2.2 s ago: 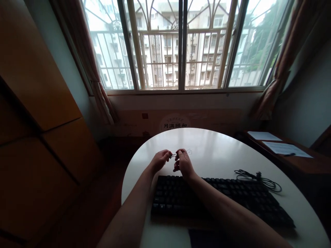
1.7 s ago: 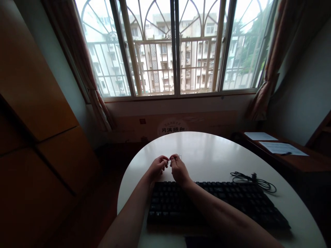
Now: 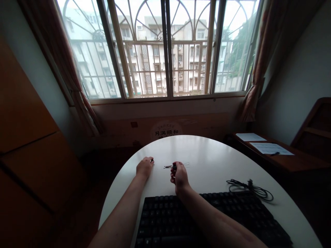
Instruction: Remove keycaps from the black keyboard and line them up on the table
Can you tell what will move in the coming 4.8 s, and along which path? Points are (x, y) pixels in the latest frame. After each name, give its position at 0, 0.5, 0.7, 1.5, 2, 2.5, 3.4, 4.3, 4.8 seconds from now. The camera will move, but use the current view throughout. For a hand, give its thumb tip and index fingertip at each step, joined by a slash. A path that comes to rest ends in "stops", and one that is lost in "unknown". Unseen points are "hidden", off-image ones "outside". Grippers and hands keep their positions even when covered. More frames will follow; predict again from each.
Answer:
wire keycap puller: (174, 167) (174, 167) (174, 167) (173, 167) (173, 166) (168, 170) (162, 182) (168, 183) (166, 185)
left hand: (153, 161)/(153, 159) (152, 161)/(153, 159) (151, 162)/(153, 159) (151, 162)/(152, 159) (146, 157)/(147, 157) (138, 163)/(142, 162) (151, 164)/(152, 168) (156, 179)/(151, 183) (157, 177)/(152, 181)
right hand: (176, 163)/(174, 164) (175, 162)/(174, 164) (174, 162)/(174, 164) (174, 162)/(174, 164) (174, 163)/(173, 164) (168, 165)/(167, 168) (157, 183)/(161, 184) (165, 180)/(166, 184) (162, 187)/(163, 188)

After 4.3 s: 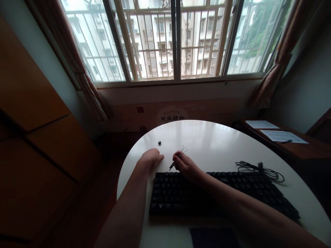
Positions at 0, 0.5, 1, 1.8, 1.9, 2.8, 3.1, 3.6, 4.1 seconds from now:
wire keycap puller: (176, 160) (174, 162) (172, 165) (174, 164) (174, 164) (186, 152) (187, 150) (184, 155) hidden
black keycap: hidden hidden (168, 175) (169, 173) (169, 173) (173, 151) (174, 150) (174, 151) (168, 149)
left hand: (163, 157)/(159, 160) (164, 156)/(159, 160) (164, 155)/(160, 159) (164, 156)/(159, 160) (164, 156)/(159, 160) (174, 146)/(172, 154) (176, 147)/(173, 155) (176, 150)/(174, 158) unknown
right hand: (173, 157)/(174, 161) (171, 163)/(171, 164) (167, 170)/(168, 169) (169, 169)/(170, 168) (169, 167)/(171, 167) (188, 147)/(184, 149) (186, 149)/(180, 145) (175, 155)/(174, 151) (169, 151)/(168, 151)

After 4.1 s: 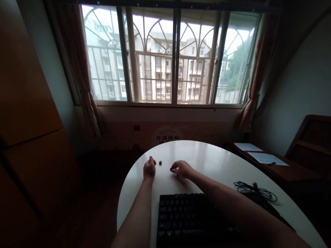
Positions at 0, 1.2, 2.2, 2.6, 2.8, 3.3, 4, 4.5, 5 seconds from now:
wire keycap puller: hidden hidden (190, 162) (201, 176) (198, 177) (198, 178) (196, 182) (196, 181) (201, 183)
black keycap: (172, 169) (164, 164) stops
right hand: (172, 171)/(171, 171) (165, 165)/(165, 161) (190, 150)/(180, 160) (202, 167)/(195, 173) (198, 175)/(193, 175) (196, 179)/(191, 176) (194, 184)/(189, 180) (194, 183)/(190, 181) (196, 184)/(195, 188)

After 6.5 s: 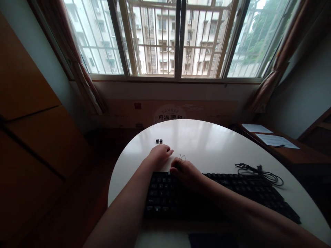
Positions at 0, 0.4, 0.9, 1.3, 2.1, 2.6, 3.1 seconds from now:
wire keycap puller: (177, 165) (186, 153) (189, 150) (194, 147) (179, 144) hidden hidden
black keycap: (172, 174) (174, 158) (177, 147) (172, 145) (171, 144) (170, 141) (165, 141)
left hand: (173, 151)/(169, 156) (173, 147)/(168, 156) (179, 146)/(177, 153) (173, 143)/(172, 151) (172, 141)/(170, 151) (153, 135)/(159, 146) (143, 134)/(153, 143)
right hand: (170, 170)/(173, 171) (182, 151)/(181, 154) (186, 146)/(183, 148) (193, 145)/(187, 146) (171, 146)/(171, 143) (170, 143)/(170, 142) (165, 143)/(165, 141)

